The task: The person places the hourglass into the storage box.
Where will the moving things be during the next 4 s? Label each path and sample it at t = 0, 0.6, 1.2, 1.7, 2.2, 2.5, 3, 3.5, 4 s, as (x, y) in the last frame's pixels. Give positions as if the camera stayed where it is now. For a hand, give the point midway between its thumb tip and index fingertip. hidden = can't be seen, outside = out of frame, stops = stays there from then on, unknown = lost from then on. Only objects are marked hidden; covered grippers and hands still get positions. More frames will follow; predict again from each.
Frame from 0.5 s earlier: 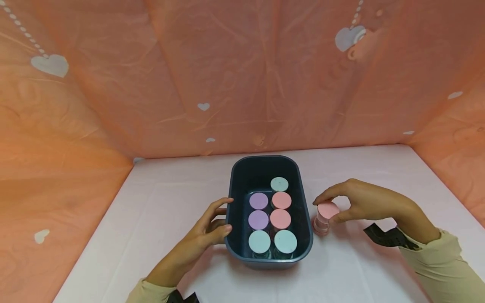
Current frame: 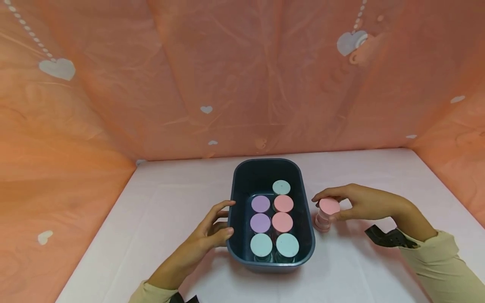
pink hourglass: (326, 215) (327, 216) (325, 208) (330, 192) (325, 189) (313, 179) (290, 177) (277, 172) (266, 177)
right hand: (318, 210) (322, 213) (322, 205) (329, 188) (323, 182) (312, 174) (286, 175) (273, 171) (260, 177)

